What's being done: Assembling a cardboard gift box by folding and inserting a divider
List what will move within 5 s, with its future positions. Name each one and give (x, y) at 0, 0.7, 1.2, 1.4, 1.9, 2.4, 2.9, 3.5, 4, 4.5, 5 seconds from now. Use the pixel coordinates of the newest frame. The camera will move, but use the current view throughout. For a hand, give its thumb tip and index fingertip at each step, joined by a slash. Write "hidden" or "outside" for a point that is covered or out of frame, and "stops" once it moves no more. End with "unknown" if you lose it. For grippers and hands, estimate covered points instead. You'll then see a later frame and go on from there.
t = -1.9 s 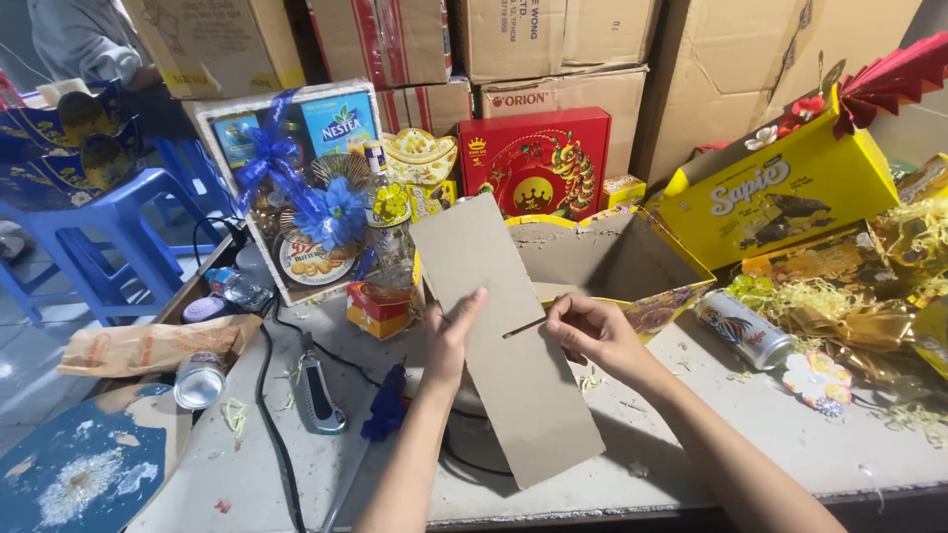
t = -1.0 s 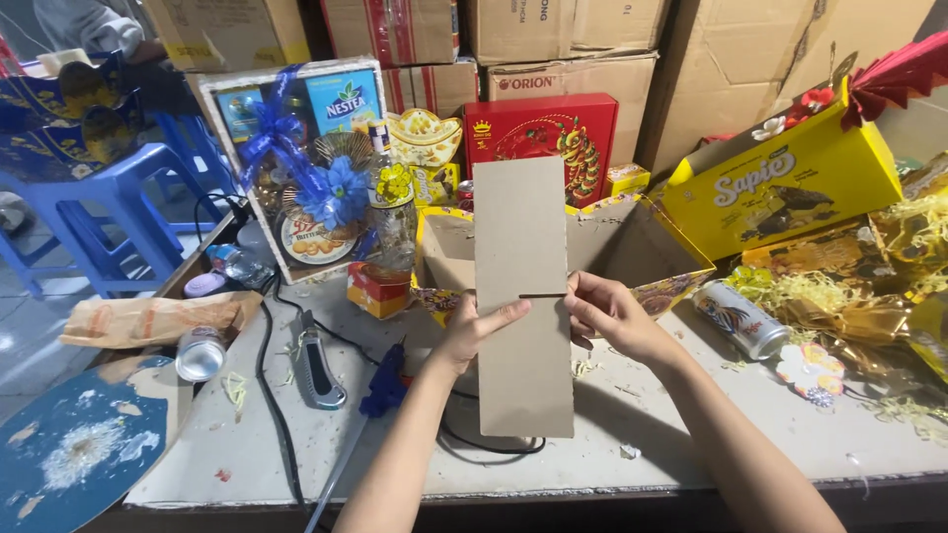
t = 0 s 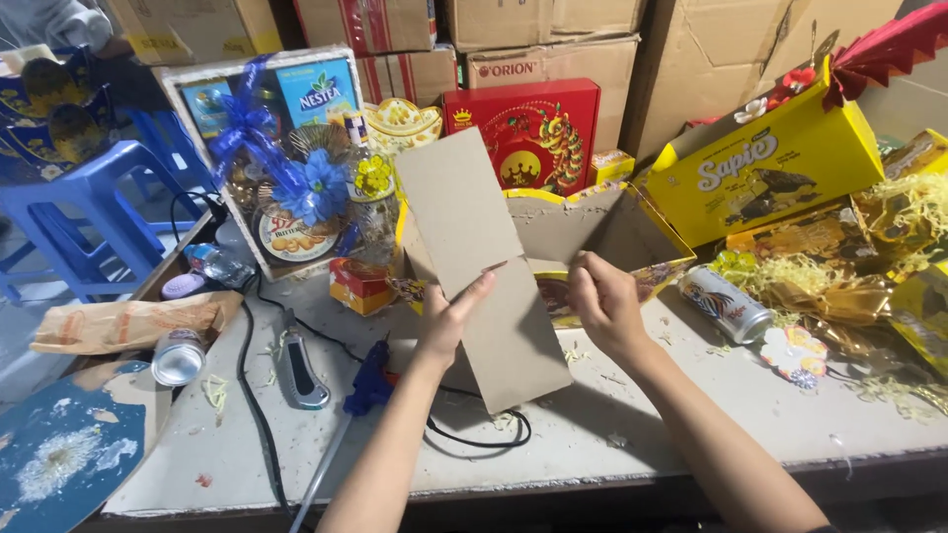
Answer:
slotted grey cardboard divider: (483, 272) (494, 278) (502, 290) (504, 292) (489, 278) (491, 276) (492, 276) (478, 266) (493, 277) (494, 274) (486, 271)
left hand: (497, 272)/(483, 260) (514, 290)/(505, 286) (514, 297)/(507, 280) (514, 296)/(507, 285) (492, 281)/(485, 267) (509, 284)/(497, 270) (508, 282)/(497, 274) (486, 267)/(472, 258) (514, 285)/(508, 278) (512, 281)/(500, 273) (500, 275)/(486, 275)
right hand: (576, 267)/(572, 295) (544, 297)/(543, 296) (547, 306)/(547, 308) (546, 307)/(546, 310) (553, 283)/(548, 295) (540, 293)/(540, 292) (540, 298)/(543, 298) (548, 278)/(555, 281) (540, 295)/(540, 296) (543, 293)/(537, 293) (540, 286)/(538, 291)

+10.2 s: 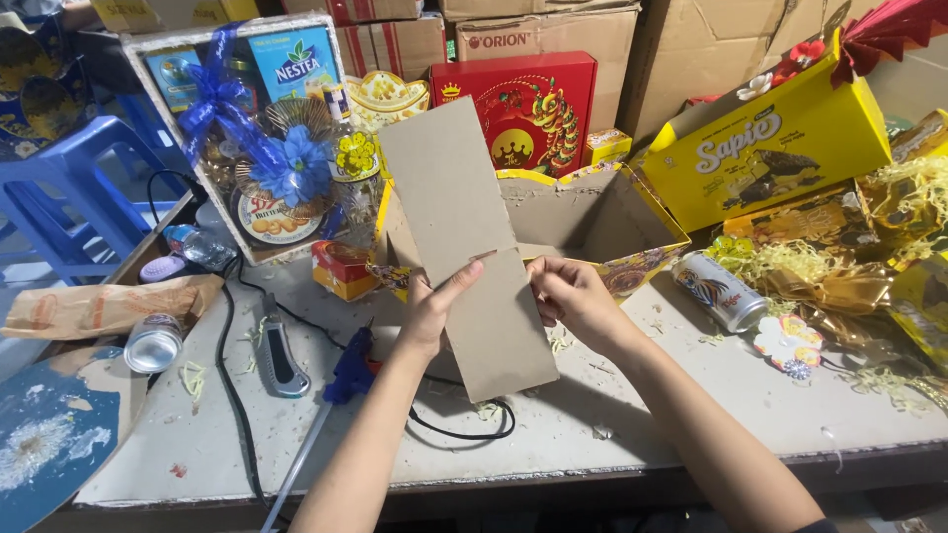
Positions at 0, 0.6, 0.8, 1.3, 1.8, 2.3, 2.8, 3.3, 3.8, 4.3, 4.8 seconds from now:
slotted grey cardboard divider: (470, 255) (448, 243) (451, 244) (457, 247) (465, 251) (471, 255) (447, 246) (447, 244) (456, 244) (469, 248) (472, 251)
left hand: (483, 257)/(474, 255) (470, 245)/(455, 248) (478, 254)/(467, 253) (478, 258)/(472, 247) (478, 262)/(469, 247) (481, 260)/(472, 246) (454, 246)/(446, 246) (473, 258)/(465, 255) (494, 279)/(481, 262) (485, 269)/(476, 255) (486, 268)/(476, 263)
right hand: (535, 281)/(528, 284) (528, 273)/(520, 270) (523, 286)/(523, 282) (526, 289)/(527, 292) (527, 299)/(530, 301) (532, 296)/(531, 296) (556, 260)/(555, 272) (524, 292)/(525, 289) (528, 299)/(528, 298) (530, 311)/(532, 309) (530, 315)/(531, 312)

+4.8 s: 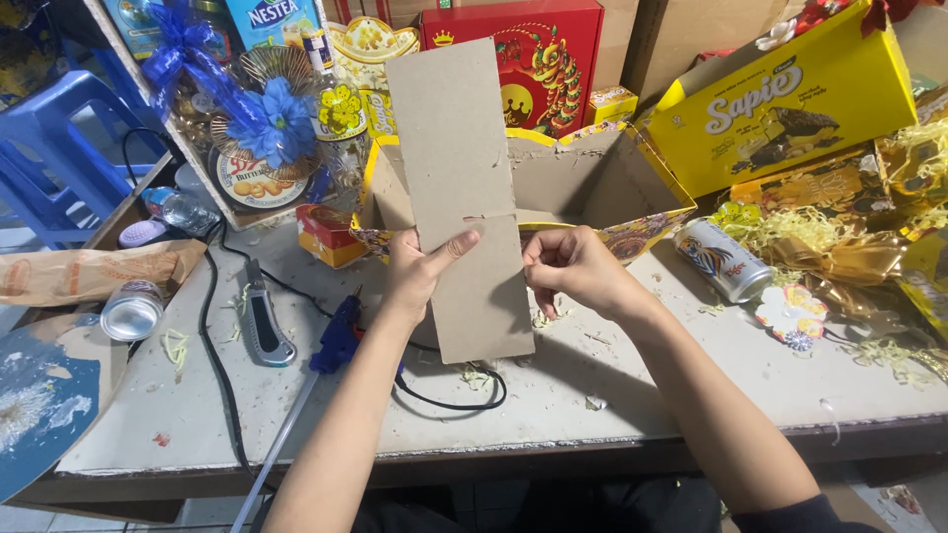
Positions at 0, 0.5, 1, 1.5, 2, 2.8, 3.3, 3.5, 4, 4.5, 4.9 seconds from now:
slotted grey cardboard divider: (464, 212) (469, 215) (452, 205) (447, 205) (455, 210) (429, 193) (437, 198) (440, 198) (428, 191) (442, 199) (435, 192)
left hand: (479, 231)/(468, 226) (479, 235)/(467, 232) (461, 220)/(450, 221) (476, 221)/(465, 228) (474, 231)/(463, 235) (450, 198)/(437, 213) (475, 228)/(464, 232) (474, 227)/(463, 230) (458, 206)/(444, 225) (472, 237)/(462, 252) (460, 211)/(446, 225)
right hand: (525, 281)/(527, 277) (529, 283)/(530, 283) (531, 246)/(527, 258) (518, 269)/(518, 262) (516, 274)/(517, 272) (515, 258)/(516, 255) (514, 262)/(519, 253) (515, 267)/(520, 261) (516, 262)/(513, 257) (517, 264)/(519, 256) (517, 257)/(520, 262)

